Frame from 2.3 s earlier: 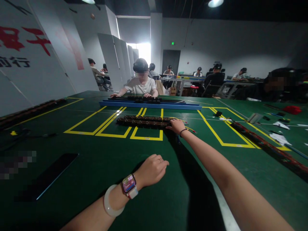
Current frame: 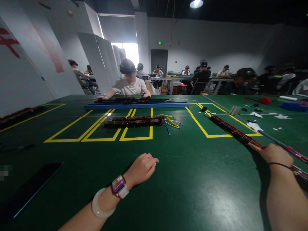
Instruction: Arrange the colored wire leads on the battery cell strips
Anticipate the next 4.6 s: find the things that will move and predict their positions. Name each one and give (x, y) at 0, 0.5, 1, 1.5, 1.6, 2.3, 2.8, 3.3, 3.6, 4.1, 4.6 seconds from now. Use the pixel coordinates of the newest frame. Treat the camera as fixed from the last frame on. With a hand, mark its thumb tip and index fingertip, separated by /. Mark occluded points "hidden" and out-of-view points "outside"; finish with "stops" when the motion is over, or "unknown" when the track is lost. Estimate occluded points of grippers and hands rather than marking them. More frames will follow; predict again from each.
long black cell strip with red and blue wire leads and end box: (248, 140) (219, 128) (135, 138) (109, 138) (109, 139) (112, 142) (124, 138) stops
left hand: (155, 165)/(159, 163) (155, 165)/(159, 164) (155, 167)/(158, 167) (155, 181)/(157, 176) (155, 180)/(157, 176) (156, 159)/(158, 161) (166, 155)/(165, 155) (163, 152)/(165, 154) stops
right hand: (248, 143)/(261, 148) (222, 131)/(231, 128) (149, 138)/(157, 132) (114, 140)/(127, 134) (113, 141)/(125, 136) (165, 140)/(165, 142) (168, 146)/(164, 141) (165, 151)/(166, 149) (166, 153)/(165, 152) (163, 156)/(165, 151) (166, 140)/(169, 139)

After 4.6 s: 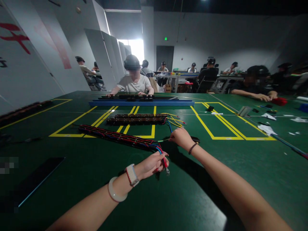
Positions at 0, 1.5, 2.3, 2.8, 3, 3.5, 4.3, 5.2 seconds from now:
left hand: (166, 154)/(167, 156) (165, 157)/(167, 158) (165, 153)/(164, 155) (162, 155)/(158, 159) (165, 154)/(163, 156) stops
right hand: (169, 140)/(172, 139) (146, 138)/(148, 140) (169, 143)/(167, 143) (168, 142)/(165, 140) (162, 144)/(159, 132) (170, 137)/(167, 133) (172, 148)/(171, 149) (167, 155)/(167, 155)

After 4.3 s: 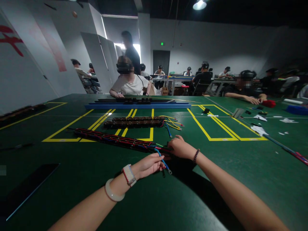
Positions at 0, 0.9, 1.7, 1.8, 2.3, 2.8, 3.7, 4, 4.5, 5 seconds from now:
right hand: (171, 151)/(169, 151) (166, 157)/(166, 157) (168, 155)/(167, 157) (168, 155)/(167, 156) (166, 154)/(167, 156) (169, 148)/(170, 148) (166, 143)/(168, 141) (163, 153)/(158, 150) (161, 145)/(160, 148) (141, 141)/(146, 142)

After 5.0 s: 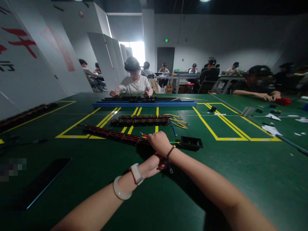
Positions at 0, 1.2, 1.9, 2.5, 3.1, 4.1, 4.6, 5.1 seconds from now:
right hand: (147, 139)/(151, 140) (167, 143)/(164, 139) (175, 139)/(172, 131) (175, 147)/(174, 143) (170, 157)/(172, 154) (174, 138)/(177, 138) (170, 155)/(166, 151) (164, 140)/(166, 143)

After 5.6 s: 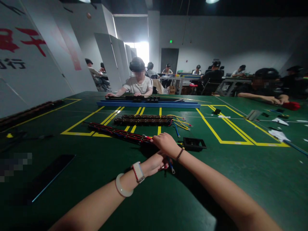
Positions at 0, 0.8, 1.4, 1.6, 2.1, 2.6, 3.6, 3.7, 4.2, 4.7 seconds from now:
left hand: (170, 154)/(170, 155) (169, 156)/(164, 157) (170, 155)/(169, 158) (170, 155)/(168, 156) (170, 155)/(168, 157) (170, 155)/(168, 157) (171, 155)/(170, 158) (171, 155)/(171, 159) (172, 155)/(170, 157) (171, 154)/(169, 157)
right hand: (152, 142)/(155, 142) (172, 145)/(168, 142) (165, 149)/(162, 134) (162, 151)/(159, 138) (181, 145)/(176, 137) (181, 151)/(177, 145) (173, 151)/(176, 153) (176, 147)/(178, 148) (176, 141)/(179, 141) (173, 151)/(171, 149)

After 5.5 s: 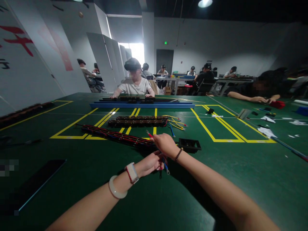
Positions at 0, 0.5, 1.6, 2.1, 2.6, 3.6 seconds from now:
long black cell strip with red and blue wire leads and end box: (125, 138) (125, 138) (124, 138) (126, 138) (126, 134) (134, 128)
left hand: (165, 156)/(166, 158) (165, 154)/(164, 156) (150, 140)/(152, 139) (151, 142)/(153, 140) (150, 141)/(152, 138) (153, 144)/(156, 145)
right hand: (151, 140)/(155, 142) (163, 149)/(161, 145) (154, 160)/(149, 157) (157, 155)/(159, 142) (163, 138)/(166, 135) (149, 127)/(153, 121)

